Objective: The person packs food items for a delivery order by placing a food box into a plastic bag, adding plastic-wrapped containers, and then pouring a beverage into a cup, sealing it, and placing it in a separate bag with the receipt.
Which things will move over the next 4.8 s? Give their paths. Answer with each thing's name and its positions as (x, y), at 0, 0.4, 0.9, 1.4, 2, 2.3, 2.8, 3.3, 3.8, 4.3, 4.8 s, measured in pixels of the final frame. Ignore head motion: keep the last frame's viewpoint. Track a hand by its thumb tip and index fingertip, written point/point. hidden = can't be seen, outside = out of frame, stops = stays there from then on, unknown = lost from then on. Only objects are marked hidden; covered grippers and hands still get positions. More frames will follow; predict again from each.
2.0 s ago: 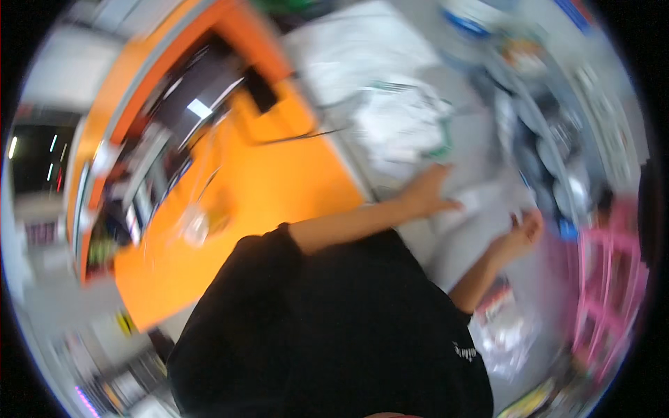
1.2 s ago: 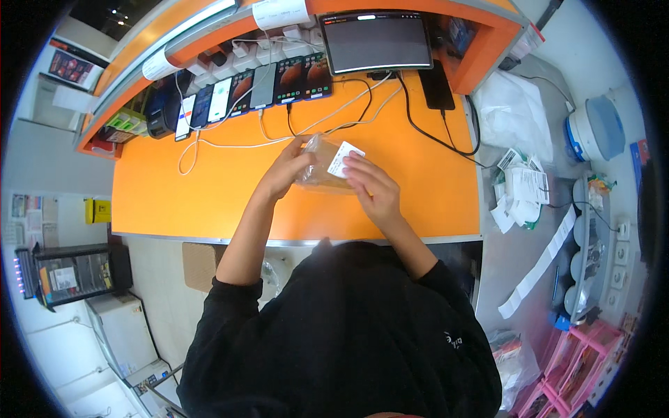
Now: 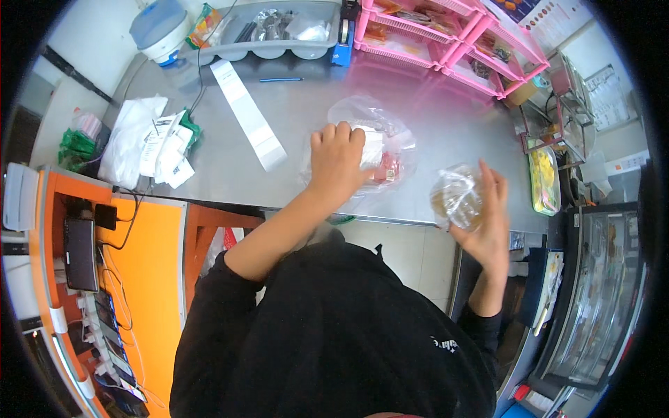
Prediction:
sealed plastic cup of tea: (458, 198) (367, 114) (317, 149) (303, 171) (303, 171) (303, 171) (303, 171) (303, 171) (303, 171) (151, 272) (125, 322)
clear plastic bag: (368, 146) (345, 159) (356, 146) (347, 156) (352, 158) (356, 158) (356, 152) (370, 173) (351, 157) (177, 222) (113, 293)
red food box: (376, 162) (376, 162) (376, 162) (376, 162) (376, 162) (376, 162) (376, 162) (376, 162) (376, 162) (203, 213) (134, 275)
round white wrapped food portion: (367, 146) (367, 146) (367, 146) (367, 146) (367, 146) (367, 146) (367, 146) (367, 146) (367, 146) (186, 214) (125, 285)
left hand: (374, 160)/(358, 134) (304, 103)/(310, 103) (289, 101)/(296, 111) (282, 105)/(288, 114) (287, 101)/(296, 106) (294, 116)/(294, 107) (269, 75)/(261, 56) (310, 91)/(305, 61) (269, 101)/(274, 73) (51, 333)/(41, 282) (79, 377)/(73, 361)
right hand: (457, 222)/(483, 160) (379, 142)/(381, 77) (303, 156)/(300, 123) (325, 142)/(332, 126) (338, 145)/(343, 130) (439, 177)/(441, 159) (469, 130)/(484, 120) (320, 164)/(327, 158) (376, 138)/(407, 129) (176, 144)/(189, 79) (69, 273)/(66, 255)

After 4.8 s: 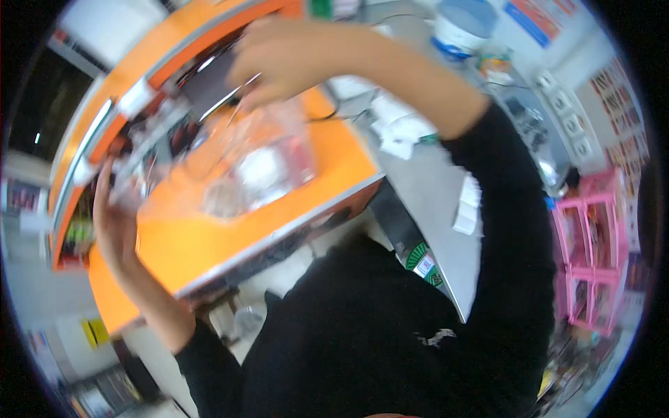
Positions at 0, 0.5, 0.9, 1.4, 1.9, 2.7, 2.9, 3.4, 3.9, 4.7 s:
clear plastic bag: (246, 165) (230, 178) (207, 195) (216, 197) (233, 182) (224, 172) stops
printed paper receipt: hidden hidden hidden hidden hidden (93, 173) (99, 156) (99, 161) (114, 209) (140, 244)
left hand: (98, 188)/(108, 163) (95, 201)/(93, 186) (83, 212)/(83, 210) (84, 219)/(86, 213) (95, 221)/(98, 205) (89, 174)/(84, 205) (102, 162)/(101, 172) (97, 166)/(102, 171) (120, 219)/(117, 211) (136, 257)/(136, 250)
right hand: (249, 107)/(265, 86) (481, 68)/(480, 69) (472, 87)/(472, 87) (475, 86)/(477, 87) (482, 76)/(482, 70) (398, 127)/(400, 113) (192, 245)/(181, 239) (108, 189)/(106, 176) (111, 209)/(109, 200) (142, 242)/(143, 215)

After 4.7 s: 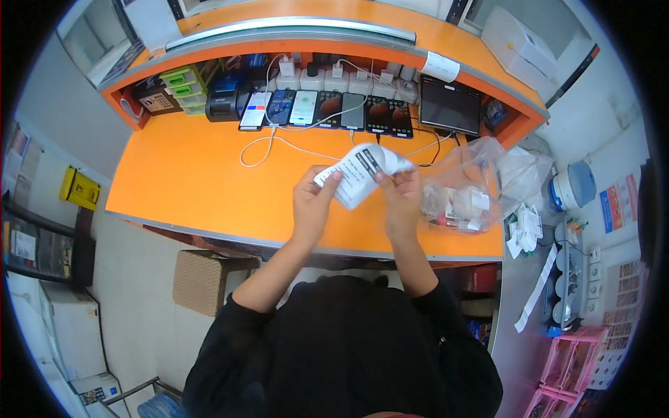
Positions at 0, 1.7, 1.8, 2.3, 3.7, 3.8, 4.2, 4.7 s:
clear plastic bag: (462, 193) (462, 193) (462, 193) (467, 195) (455, 199) (452, 196) (449, 199) (463, 208)
printed paper receipt: (361, 172) (491, 220) (530, 175) (472, 208) (481, 224) stops
left hand: (342, 179)/(340, 171) (424, 219)/(422, 204) (460, 175)/(456, 157) (481, 145)/(481, 147) (511, 194)/(514, 141) (473, 204)/(474, 136) (466, 194)/(473, 176) (504, 202)/(510, 187)
right hand: (377, 175)/(396, 154) (514, 221)/(507, 208) (552, 186)/(545, 174) (488, 219)/(479, 221) (476, 189)/(476, 184) (476, 190)/(475, 187) (476, 195)/(480, 183) (466, 207)/(464, 186)

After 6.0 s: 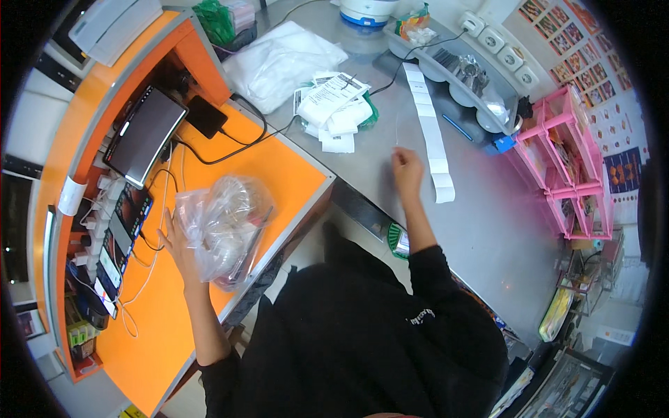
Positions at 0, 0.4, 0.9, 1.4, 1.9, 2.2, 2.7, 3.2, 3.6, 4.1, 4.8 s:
clear plastic bag: (227, 229) (227, 231) (235, 230) (240, 238) (222, 234) (222, 237) (224, 237) (222, 234) (224, 234) (217, 227) (226, 209)
thin white cable tie: (397, 138) hidden hidden hidden (193, 236) (193, 238) (202, 236) (196, 248) (196, 238) hidden hidden
left hand: (197, 236)/(188, 211) (200, 233)/(193, 209) (204, 225)/(202, 203) (210, 234)/(206, 215) (198, 223)/(200, 218) (195, 230)/(199, 224) (195, 233)/(197, 229) (185, 228)/(198, 229) (201, 242)/(191, 242) (183, 259)/(172, 240) (406, 125)/(396, 130)
right hand: (384, 162)/(387, 157) (401, 144)/(405, 142) (406, 135)/(410, 135) (224, 221)/(212, 210) (199, 256)/(191, 246) (202, 251)/(198, 244) (205, 237)/(213, 213) (209, 256)/(209, 253) (210, 226)/(207, 227) (250, 160)/(246, 156) (419, 134)/(432, 127)

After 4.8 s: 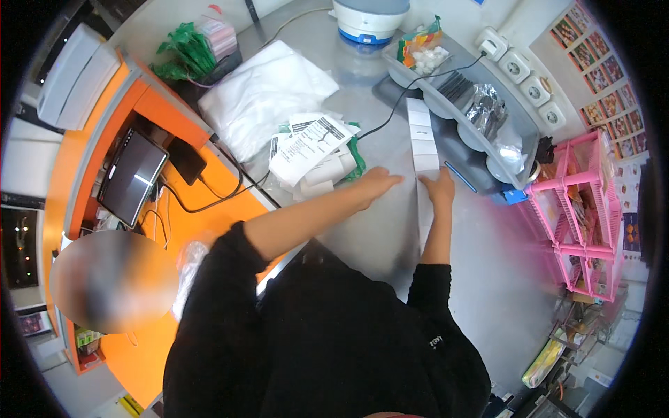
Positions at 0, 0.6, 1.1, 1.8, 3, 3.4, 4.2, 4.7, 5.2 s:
sealed plastic cup of tea: hidden hidden hidden (208, 252) (210, 239) (209, 241) hidden hidden (113, 351)
clear plastic bag: (190, 274) (190, 274) (190, 274) (198, 295) (193, 271) (195, 270) (180, 299) (122, 374) (110, 348)
red food box: hidden hidden hidden (222, 277) (199, 263) (205, 262) (203, 276) (136, 362) (117, 342)
round white wrapped food portion: hidden hidden hidden (208, 284) (188, 267) (194, 270) (187, 292) (127, 371) (109, 348)
long white label strip: (425, 172) (413, 204) (414, 189) (365, 245) stops
small white sticker label: (421, 133) (412, 162) (519, 144) (269, 279) (215, 274) (221, 259) hidden hidden hidden
left hand: (398, 178)/(389, 178) (412, 169)/(414, 164) (416, 164)/(398, 143) (175, 276)/(166, 261) (139, 242)/(152, 234) (142, 242)/(156, 232) (198, 335)/(162, 319) (134, 391)/(125, 383) (109, 366)/(109, 350)
right hand: (418, 179)/(435, 170) (419, 165)/(422, 158) (525, 155)/(522, 149) (272, 297)/(265, 291) (203, 327)/(209, 297) unknown

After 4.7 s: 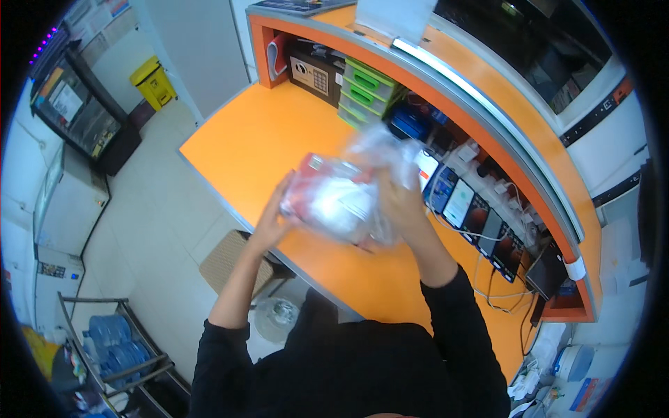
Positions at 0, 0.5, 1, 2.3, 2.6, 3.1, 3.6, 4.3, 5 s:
clear plastic bag: (345, 199) (311, 120) (334, 116) (334, 116) (334, 116) (334, 116) (334, 116) hidden hidden
red food box: (324, 196) (300, 116) hidden hidden hidden hidden hidden hidden hidden
round white wrapped food portion: (340, 204) (306, 111) hidden hidden hidden hidden hidden hidden hidden
long white label strip: outside outside outside outside (539, 409) (541, 406) (536, 380) (533, 402) hidden
left hand: (301, 216)/(292, 175) (265, 98)/(290, 102) (307, 115)/(302, 104) (527, 387)/(528, 393) (528, 403)/(542, 396) (529, 396)/(526, 393) (530, 367)/(524, 364) (511, 415)/(515, 415) outside
right hand: (374, 163)/(368, 164) (294, 69)/(306, 58) (448, 217)/(449, 209) outside (529, 408)/(533, 403) (538, 407)/(537, 404) (531, 376)/(528, 377) outside (285, 356)/(283, 353)

